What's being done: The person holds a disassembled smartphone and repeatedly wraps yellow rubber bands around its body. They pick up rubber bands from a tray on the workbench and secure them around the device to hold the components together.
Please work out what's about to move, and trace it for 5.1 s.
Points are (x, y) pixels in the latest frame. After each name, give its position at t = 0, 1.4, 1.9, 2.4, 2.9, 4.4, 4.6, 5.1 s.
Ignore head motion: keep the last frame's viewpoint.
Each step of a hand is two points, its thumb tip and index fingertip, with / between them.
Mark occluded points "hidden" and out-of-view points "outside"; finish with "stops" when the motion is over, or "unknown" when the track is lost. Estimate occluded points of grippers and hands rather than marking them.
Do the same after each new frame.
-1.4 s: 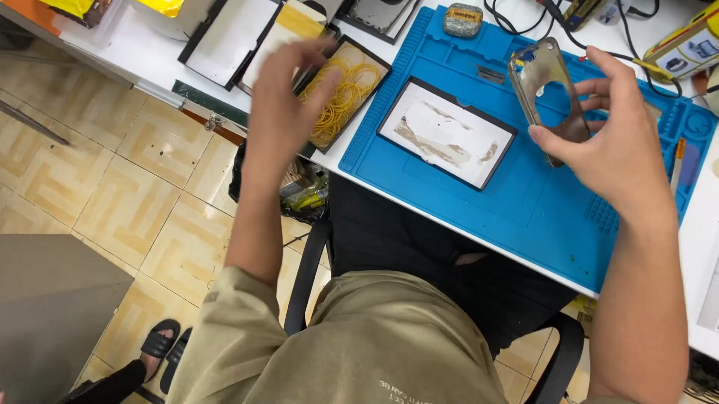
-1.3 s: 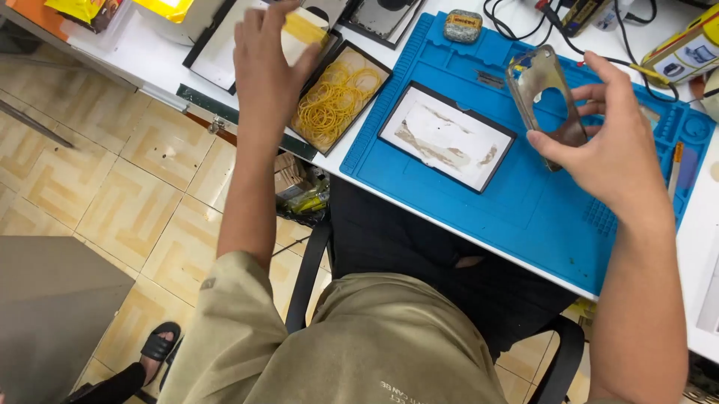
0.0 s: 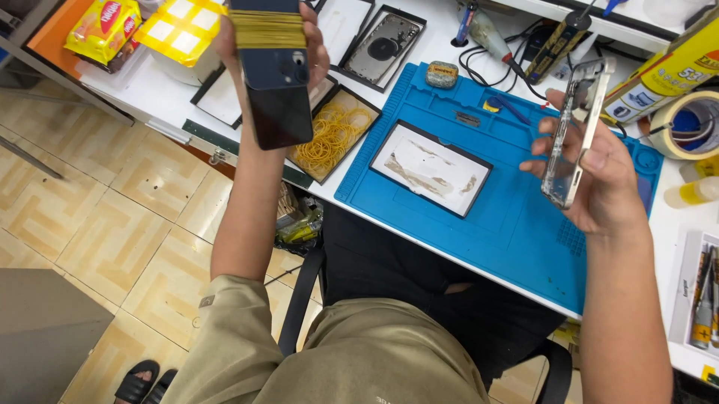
bare metal phone frame: (577, 131) outside outside outside outside outside outside (610, 173)
rubber-banded bundle of phones: (273, 62) (617, 159) (649, 175) (635, 177) (619, 202) (611, 205) (606, 207) (581, 224)
left hand: (225, 30)/(301, 4) (602, 192)/(637, 144) (626, 199)/(667, 156) (634, 198)/(649, 154) (636, 194)/(669, 152) (609, 230)/(637, 159) (596, 241)/(618, 169) (558, 256)/(580, 205)
right hand: (581, 154)/(551, 94) (717, 172)/outside (706, 161)/outside (687, 153)/outside (692, 156)/outside (639, 196)/outside (631, 232)/outside (568, 244)/(641, 178)

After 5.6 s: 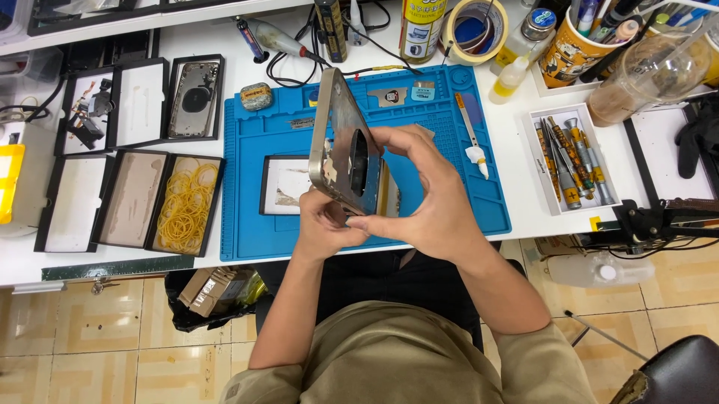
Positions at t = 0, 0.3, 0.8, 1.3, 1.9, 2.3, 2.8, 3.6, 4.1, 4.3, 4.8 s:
bare metal phone frame: (344, 144) (333, 145) (292, 161) (279, 152) (265, 145) (279, 155) (293, 139) (490, 82) (469, 98) (485, 98) (515, 78)
rubber-banded bundle of phones: (385, 189) (377, 189) (359, 196) (346, 198) (340, 195) (341, 200) (342, 197) (444, 171) (439, 176) (444, 175) (454, 179)
left hand: (367, 224)/(364, 210) (332, 241)/(320, 141) (327, 221)/(298, 114) (309, 208)/(273, 94) (293, 204)/(258, 83) (305, 219)/(276, 101) (347, 223)/(308, 133) (321, 221)/(300, 185) (93, 291)/(94, 296) (56, 315)/(73, 317) (264, 133)/(254, 105)
right hand: (351, 217)/(370, 132) (338, 221)/(358, 137) (320, 236)/(367, 147) (320, 230)/(336, 147) (310, 226)/(327, 143) (309, 234)/(332, 155) (315, 221)/(335, 149) (485, 173)/(418, 128) (488, 180)/(417, 138) (493, 183)/(419, 139) (501, 179)/(426, 137)

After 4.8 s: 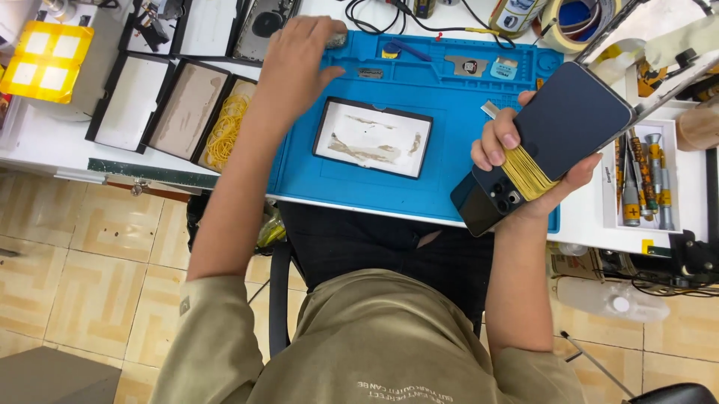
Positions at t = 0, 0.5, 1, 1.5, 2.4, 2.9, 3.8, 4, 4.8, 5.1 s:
bare metal phone frame: (657, 50) (689, 64) (696, 48) (683, 46) (588, 40) (647, 39) (660, 52) (660, 50) outside outside
rubber-banded bundle of phones: (541, 151) (555, 151) (555, 149) (557, 148) (540, 146) (547, 144) (555, 147) (555, 146) (527, 134) (490, 58)
black tray with stained white lining: (373, 138) (373, 138) (373, 138) (377, 114) (325, 36) stops
tray of yellow rubber bands: (228, 126) (228, 126) (228, 126) (228, 126) (243, 110) (320, 139) (363, 147) stops
small silver and amber wrapped block: (334, 37) (383, 43) (473, 57) (467, 58) (467, 58) (467, 58) (467, 58) (467, 58) (467, 58) hidden
single yellow rubber band: hidden hidden hidden hidden hidden hidden hidden hidden (389, 79) outside
left hand: (339, 68)/(339, 34) (391, 64)/(404, 15) (460, 101)/(454, 79) (369, 140)/(372, 135) (262, 144)/(241, 141) (316, 181)/(307, 182) (381, 132)/(374, 130) (367, 119)/(364, 121) (382, 51)/(384, 39) outside
right hand: (597, 160)/(524, 102) (608, 162)/(537, 98) (610, 156)/(540, 97) (614, 158)/(543, 94) (610, 153)/(536, 94) (611, 147)/(535, 91) (615, 153)/(542, 93) (616, 152)/(542, 95) (585, 116)/(494, 73) (471, 29)/outside

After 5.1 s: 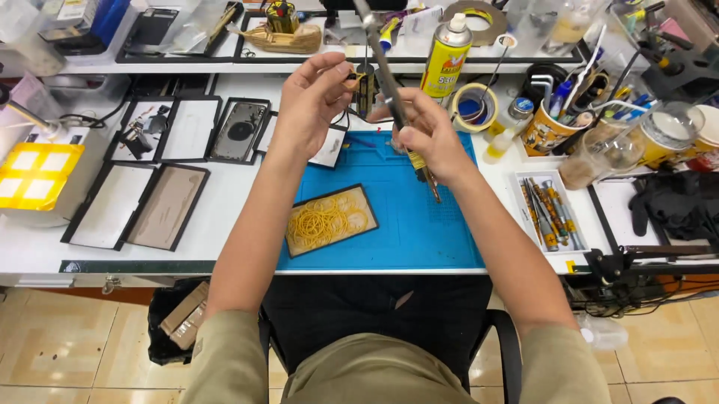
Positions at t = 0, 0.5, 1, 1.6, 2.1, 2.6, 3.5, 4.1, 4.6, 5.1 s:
bare metal phone frame: (374, 45) (367, 89) (397, 82) (374, 90) (370, 93) (369, 109) (357, 114) (409, 85) (395, 83) (393, 98)
rubber-banded bundle of phones: (411, 144) (410, 140) (425, 129) (410, 138) (410, 164) (398, 164) (390, 163) (412, 163) (416, 176) (397, 169)
single yellow rubber band: (355, 81) (340, 103) hidden hidden hidden hidden hidden (338, 90) (367, 114) hidden
left hand: (348, 69)/(342, 59) (342, 101)/(342, 82) (369, 102)/(379, 91) (391, 122)/(391, 126) (384, 141)/(386, 95) (391, 158)/(391, 125) (380, 156)/(382, 129) (331, 82)/(323, 56) (360, 105)/(363, 87) (372, 107)/(377, 84)
right hand: (395, 128)/(382, 101) (375, 146)/(399, 105) (389, 126)/(433, 92) (381, 139)/(418, 98) (385, 142)/(390, 116) (374, 166)/(380, 118) (366, 170)/(377, 102) (417, 148)/(396, 89) (439, 139)/(379, 110) (374, 140)/(412, 90)

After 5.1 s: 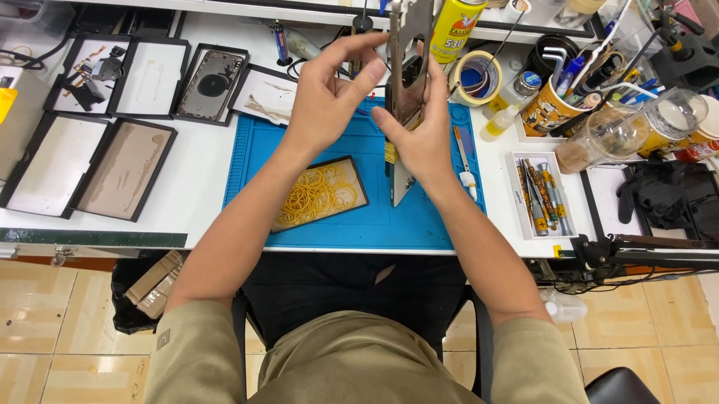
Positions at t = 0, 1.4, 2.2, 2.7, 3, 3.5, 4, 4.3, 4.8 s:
bare metal phone frame: (410, 56) (297, 101) (270, 114) stops
rubber-banded bundle of phones: (398, 144) (420, 124) (440, 101) (354, 69) (364, 113) (375, 92) (389, 106) (368, 116) (354, 111)
left hand: (377, 67)/(385, 38) (282, 102)/(286, 87) (379, 110)/(387, 98) (299, 49)/(302, 62) (321, 105)/(322, 90) (345, 90)/(311, 29) (329, 71)/(323, 37) (334, 77)/(337, 54) (269, 28)/(299, 79)
right hand: (375, 107)/(423, 49) (398, 94)/(450, 39) (462, 66)/(506, 26) (428, 74)/(439, 61) (471, 67)/(400, 98) (376, 141)/(390, 79) (412, 126)/(358, 101) (379, 151)/(344, 122) (359, 148)/(375, 82)

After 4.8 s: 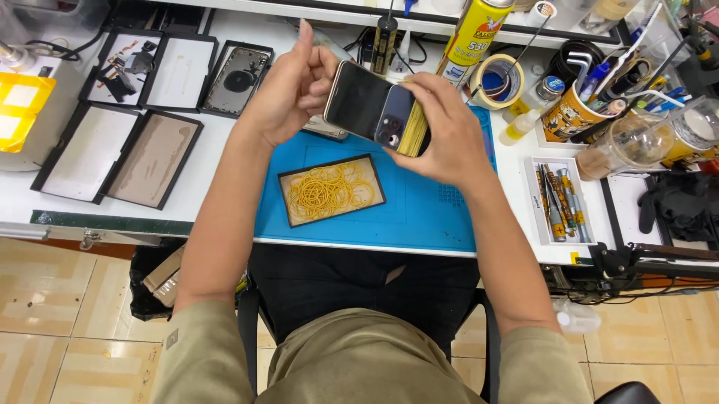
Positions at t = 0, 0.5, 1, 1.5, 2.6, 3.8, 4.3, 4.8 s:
rubber-banded bundle of phones: (382, 110) (382, 112) (423, 145) (411, 152) (420, 135) (396, 89) (417, 76) (462, 61)
single yellow rubber band: hidden hidden (348, 134) (357, 123) (400, 95) (389, 76) (413, 78) (437, 90)
left hand: (307, 28)/(331, 77) (371, 86)/(349, 87) (316, 47)/(349, 29) (342, 75)/(338, 46) (383, 91)/(380, 97) (377, 76)/(365, 117) (404, 105)/(402, 116) (394, 117)/(397, 123)
right hand: (383, 146)/(403, 83) (372, 147)/(405, 73) (443, 136)/(377, 132) (431, 147)/(368, 134) (396, 153)/(413, 103) (390, 130)/(431, 62) (402, 109)/(452, 64) (440, 91)/(482, 51)

